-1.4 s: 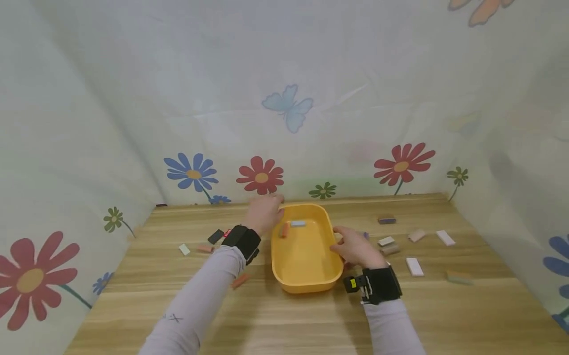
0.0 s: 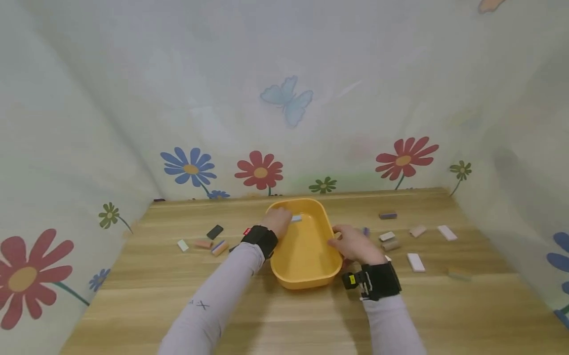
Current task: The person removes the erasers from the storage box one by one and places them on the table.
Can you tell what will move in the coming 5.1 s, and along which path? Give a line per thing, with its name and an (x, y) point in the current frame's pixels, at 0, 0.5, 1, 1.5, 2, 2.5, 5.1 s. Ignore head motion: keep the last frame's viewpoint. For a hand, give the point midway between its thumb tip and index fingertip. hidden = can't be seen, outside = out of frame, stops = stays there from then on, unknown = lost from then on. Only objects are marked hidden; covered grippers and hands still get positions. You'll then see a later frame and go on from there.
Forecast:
left hand: (290, 222) (291, 204) (243, 224) (211, 268) (211, 275) (216, 265) unknown

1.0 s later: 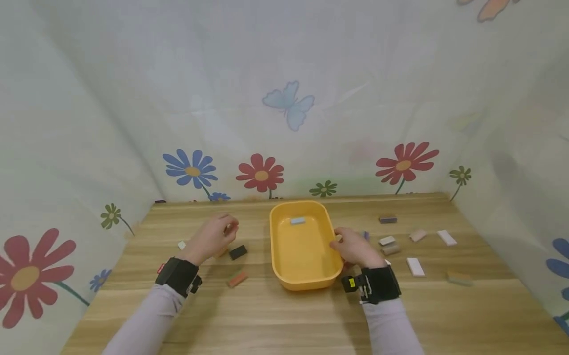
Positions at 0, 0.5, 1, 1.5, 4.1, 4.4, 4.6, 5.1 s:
light blue eraser: (298, 221) (298, 221) (298, 221) (298, 221) hidden hidden (299, 210) (234, 241)
left hand: (244, 226) (211, 270) (211, 277) (216, 267) unknown

